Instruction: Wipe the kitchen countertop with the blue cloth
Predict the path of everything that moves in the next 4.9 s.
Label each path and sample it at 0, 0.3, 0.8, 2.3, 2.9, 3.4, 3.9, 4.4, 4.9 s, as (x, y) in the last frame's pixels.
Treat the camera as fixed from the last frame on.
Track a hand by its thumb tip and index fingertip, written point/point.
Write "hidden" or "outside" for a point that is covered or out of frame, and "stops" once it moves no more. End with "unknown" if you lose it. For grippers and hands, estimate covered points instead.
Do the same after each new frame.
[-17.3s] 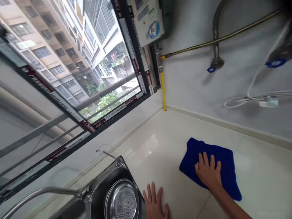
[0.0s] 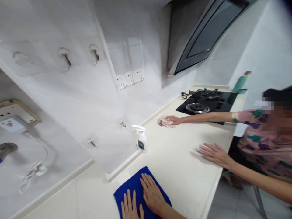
blue cloth: (141, 196) (138, 193) (138, 191) (138, 191) (141, 192) (139, 190) (140, 188) stops
left hand: (136, 203)/(133, 190) (134, 192)/(131, 180) (134, 186)/(129, 175) outside/(141, 206) outside/(143, 207) (130, 187)/(127, 177) (131, 185)/(128, 174) (135, 184)/(129, 173) (133, 186)/(130, 175)
right hand: (145, 191)/(140, 178) (140, 178)/(140, 165) (138, 174)/(137, 162) (156, 188)/(156, 186) (167, 180)/(167, 181) (142, 177)/(139, 166) (141, 172)/(140, 160) (141, 168)/(141, 157) (142, 170)/(141, 160)

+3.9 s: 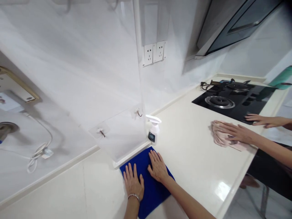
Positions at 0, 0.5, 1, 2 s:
blue cloth: (146, 180) (148, 181) (148, 180) (161, 208)
left hand: (138, 176)/(134, 165) (142, 175)/(136, 163) (140, 177)/(136, 165) (154, 207)/(151, 191)
right hand: (149, 164)/(149, 152) (149, 161)/(149, 149) (149, 163)/(149, 152) (169, 197)/(162, 183)

